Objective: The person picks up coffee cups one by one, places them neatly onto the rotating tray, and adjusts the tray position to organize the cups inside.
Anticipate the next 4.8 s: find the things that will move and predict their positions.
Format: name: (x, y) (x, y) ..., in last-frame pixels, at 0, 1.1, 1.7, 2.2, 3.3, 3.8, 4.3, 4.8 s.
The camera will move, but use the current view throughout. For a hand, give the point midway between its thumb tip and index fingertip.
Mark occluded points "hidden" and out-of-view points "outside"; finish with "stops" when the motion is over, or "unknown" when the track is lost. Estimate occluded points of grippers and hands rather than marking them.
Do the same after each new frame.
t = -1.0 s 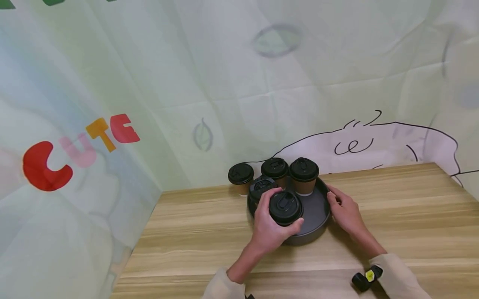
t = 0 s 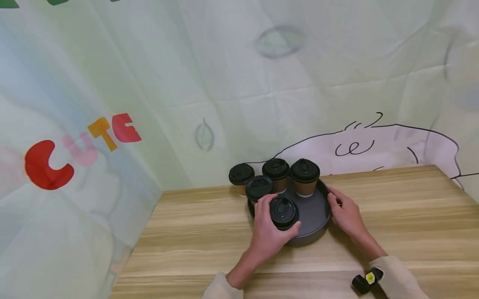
brown paper coffee cup with black lid: (283, 213) (280, 216) (279, 216) (279, 216) (271, 213) (271, 213) (269, 212) (265, 209)
left hand: (278, 207) (264, 198) (233, 197) (238, 201) stops
right hand: (318, 188) (317, 189) (317, 189) (317, 190) (318, 199) (317, 187) (317, 190) (319, 195)

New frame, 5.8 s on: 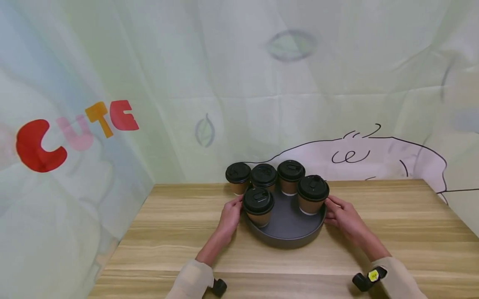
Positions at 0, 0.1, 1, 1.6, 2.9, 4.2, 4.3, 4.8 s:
brown paper coffee cup with black lid: (239, 179) (239, 179) (239, 179) (239, 179) (236, 179) (239, 163) (246, 167) (283, 195)
left hand: (234, 197) (234, 197) (227, 190) (224, 172) (228, 174) (232, 156) (239, 159) (277, 188)

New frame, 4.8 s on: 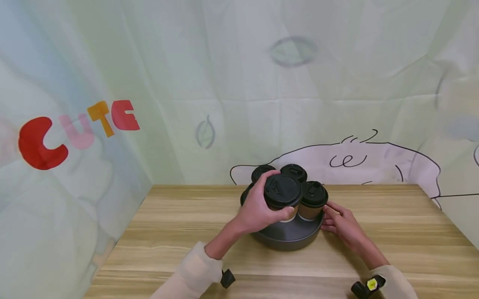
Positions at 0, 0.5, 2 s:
brown paper coffee cup with black lid: (283, 197) (293, 215) (290, 220)
left hand: (277, 189) (287, 209) (281, 217)

